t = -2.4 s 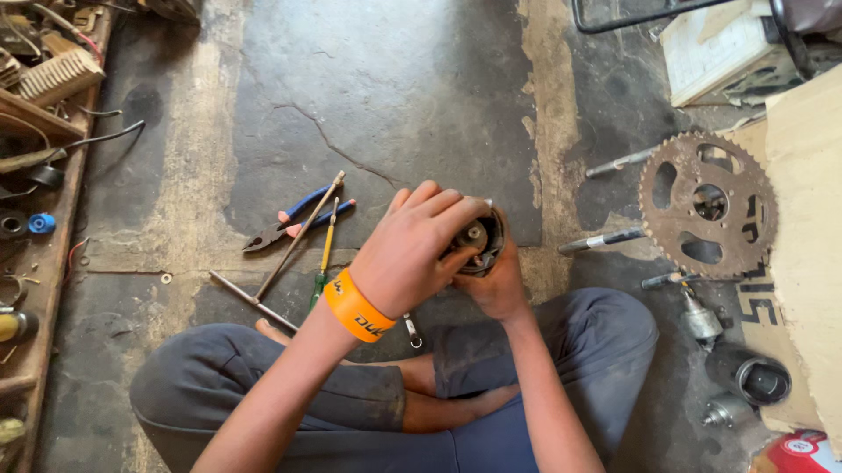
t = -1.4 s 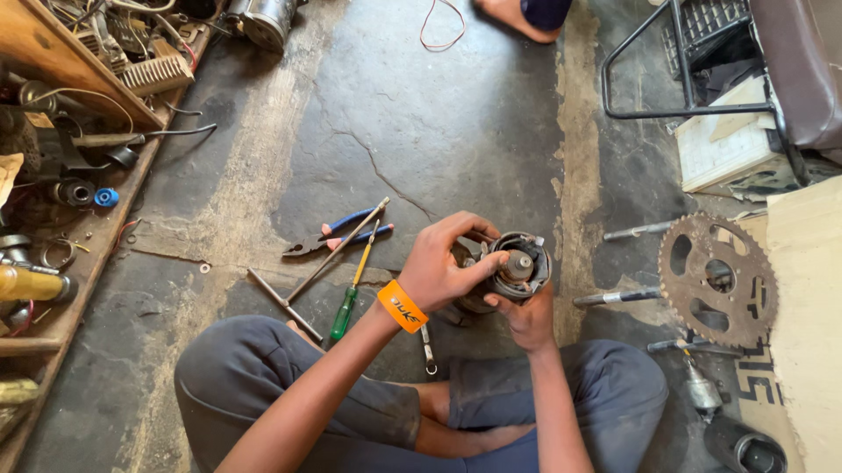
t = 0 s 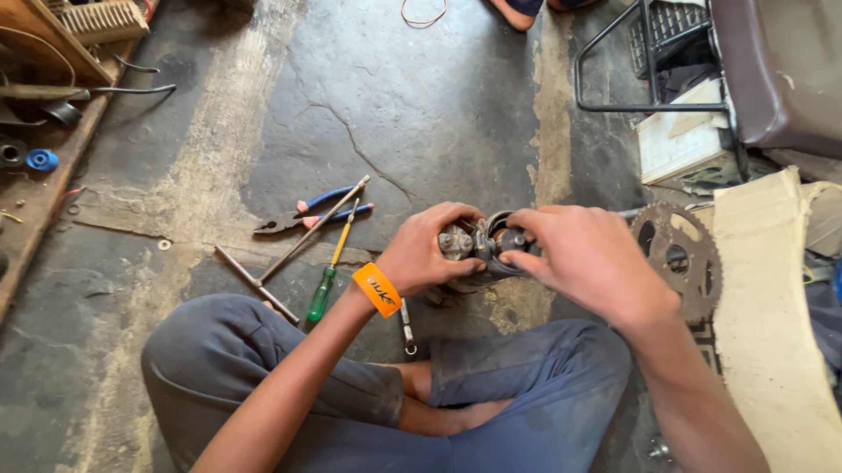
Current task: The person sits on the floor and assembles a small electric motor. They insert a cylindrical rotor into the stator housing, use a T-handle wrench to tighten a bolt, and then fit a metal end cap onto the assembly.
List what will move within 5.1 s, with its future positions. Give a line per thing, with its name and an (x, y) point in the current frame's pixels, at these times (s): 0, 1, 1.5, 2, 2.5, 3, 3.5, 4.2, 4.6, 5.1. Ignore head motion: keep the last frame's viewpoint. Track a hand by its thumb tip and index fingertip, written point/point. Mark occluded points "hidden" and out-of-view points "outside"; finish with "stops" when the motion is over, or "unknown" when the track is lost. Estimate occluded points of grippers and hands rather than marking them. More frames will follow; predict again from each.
thin dark metal washer: (514, 240) (499, 238) (509, 236) (505, 239) (622, 261) (537, 351) hidden hidden hidden hidden
right hand: (506, 256)/(512, 224) (505, 245)/(517, 228) (502, 250)/(512, 224) (498, 255)/(509, 217) (643, 287)/(614, 236) (555, 339)/(509, 351) (369, 339)/(391, 338) (470, 294)/(493, 241) (469, 296)/(481, 248) (471, 291)/(490, 234)

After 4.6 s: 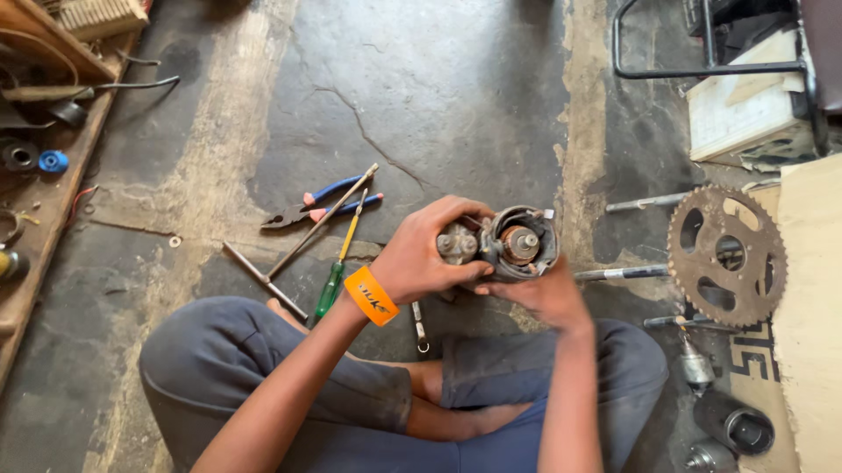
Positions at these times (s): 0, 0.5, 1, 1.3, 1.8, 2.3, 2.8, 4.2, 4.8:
starter motor body with rotor and solenoid: (466, 251) (465, 249) (469, 250) (476, 246) (478, 251) (475, 259) (471, 254) (510, 260) (496, 248)
cylindrical metal stator housing: (522, 244) (529, 243) (576, 251) (694, 278) (583, 242) (554, 242) stops
left hand: (485, 266)/(486, 214) (487, 266)/(482, 218) (487, 274)/(485, 222) (485, 268)/(483, 219) (486, 269)/(486, 221) (446, 288)/(475, 229) (450, 282)/(461, 227) (574, 211)/(528, 208) (532, 183)/(497, 197)
right hand: (484, 290)/(499, 236) (484, 287)/(507, 223) (528, 294)/(559, 204) (710, 354)/(649, 236) (580, 245)/(598, 227) (521, 251)/(568, 235) (577, 248)/(602, 224) (532, 236)/(515, 232) (521, 233)/(503, 228)

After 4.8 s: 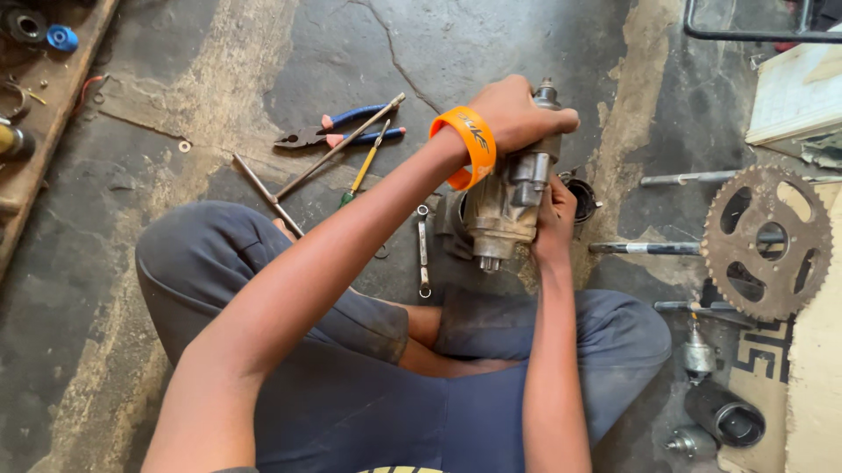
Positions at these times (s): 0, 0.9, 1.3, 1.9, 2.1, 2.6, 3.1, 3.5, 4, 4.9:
starter motor body with rotor and solenoid: (513, 191) (498, 184) (493, 179) (494, 180) (495, 181) (506, 179) (500, 175) (506, 173) (508, 167) (508, 163)
T-handle socket wrench: (338, 147) (338, 147) (341, 141) (333, 136) (322, 131) (348, 170) (477, 315) (544, 317) (531, 310) (526, 301)
left hand: (568, 120)/(525, 134) (559, 132)/(511, 135) (549, 135)/(505, 140) (546, 133)/(522, 129) (545, 131)/(524, 124) (555, 135)/(513, 130) (550, 129)/(535, 109) (548, 119)/(538, 89) (546, 117)/(536, 94) (548, 113)/(536, 87)
right hand: (543, 179)/(524, 173) (356, 266)/(362, 254) (271, 181)/(286, 153) (293, 202)/(303, 200) (306, 203)/(315, 192) (355, 209)/(355, 211) (549, 392)/(547, 365) (560, 435)/(541, 392) (549, 409)/(532, 376) (537, 402)/(522, 365)

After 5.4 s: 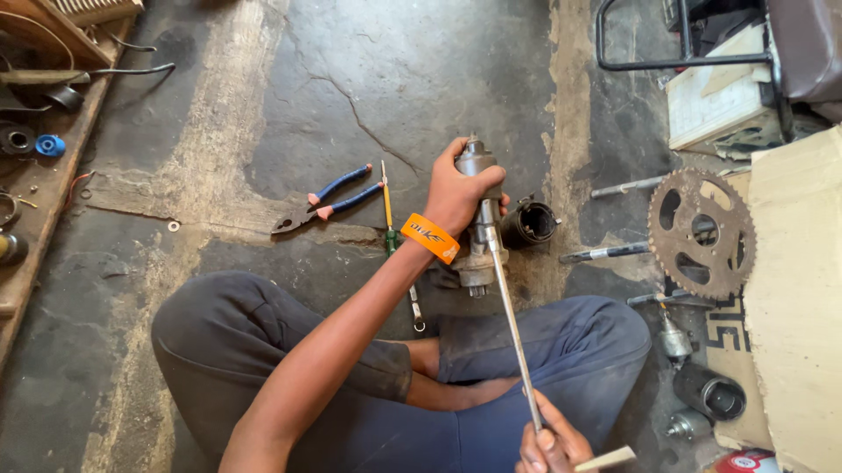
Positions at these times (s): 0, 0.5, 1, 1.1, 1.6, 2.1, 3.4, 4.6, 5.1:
T-handle socket wrench: (516, 335) (511, 341) (523, 338) (525, 332) (535, 343) (526, 342) (531, 347) (541, 345) (523, 346)
right hand: (544, 437)/(527, 389) (567, 472)/(527, 374) (542, 434)/(514, 437) (559, 406)/(519, 395) (549, 394)/(529, 386) (537, 382)/(518, 374) (537, 353)/(515, 360) (526, 346)/(519, 339) (530, 335)/(508, 343)

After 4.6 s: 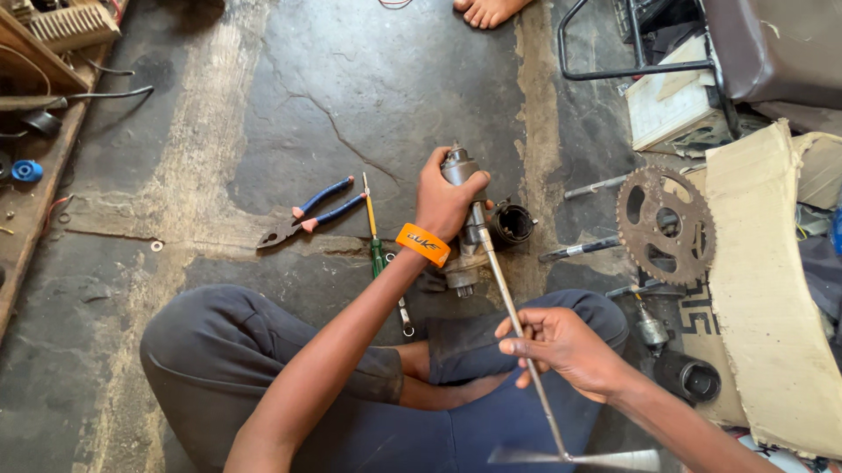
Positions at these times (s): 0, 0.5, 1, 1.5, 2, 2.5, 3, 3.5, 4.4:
T-handle socket wrench: (522, 344) (505, 346) (513, 344) (509, 349) (518, 345) (520, 343) (524, 340) (530, 342) (522, 345)
right hand: (508, 346)/(501, 340) (510, 334)/(490, 344) (503, 342)/(495, 345) (501, 345)/(492, 346) (519, 340)/(510, 339) (524, 333)/(505, 342) (511, 337)/(503, 340) (515, 340)/(511, 331) (509, 334)/(504, 344)

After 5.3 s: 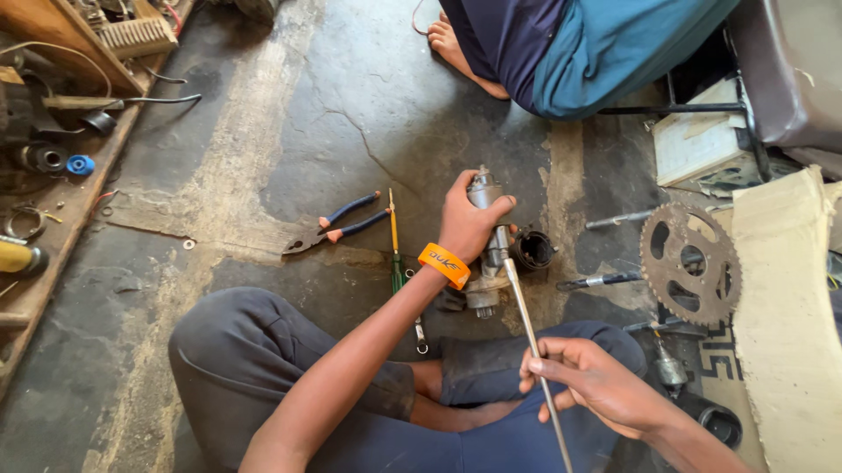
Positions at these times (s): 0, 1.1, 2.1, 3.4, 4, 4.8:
starter motor body with rotor and solenoid: (487, 244) (498, 240) (480, 236) (489, 242) (499, 222) (534, 251)
T-handle socket wrench: (539, 365) (446, 197) (218, 244) (236, 249) stops
left hand: (513, 200)/(494, 181) (522, 194)/(500, 174) (512, 195)/(491, 172) (466, 180)/(481, 208) (488, 170)/(487, 176) (535, 223)/(509, 215)
right hand: (536, 359)/(527, 377) (392, 29)/(396, 74) (203, 249)/(221, 260) (476, 210)/(509, 180) (489, 203)/(517, 163) (545, 273)/(546, 231)

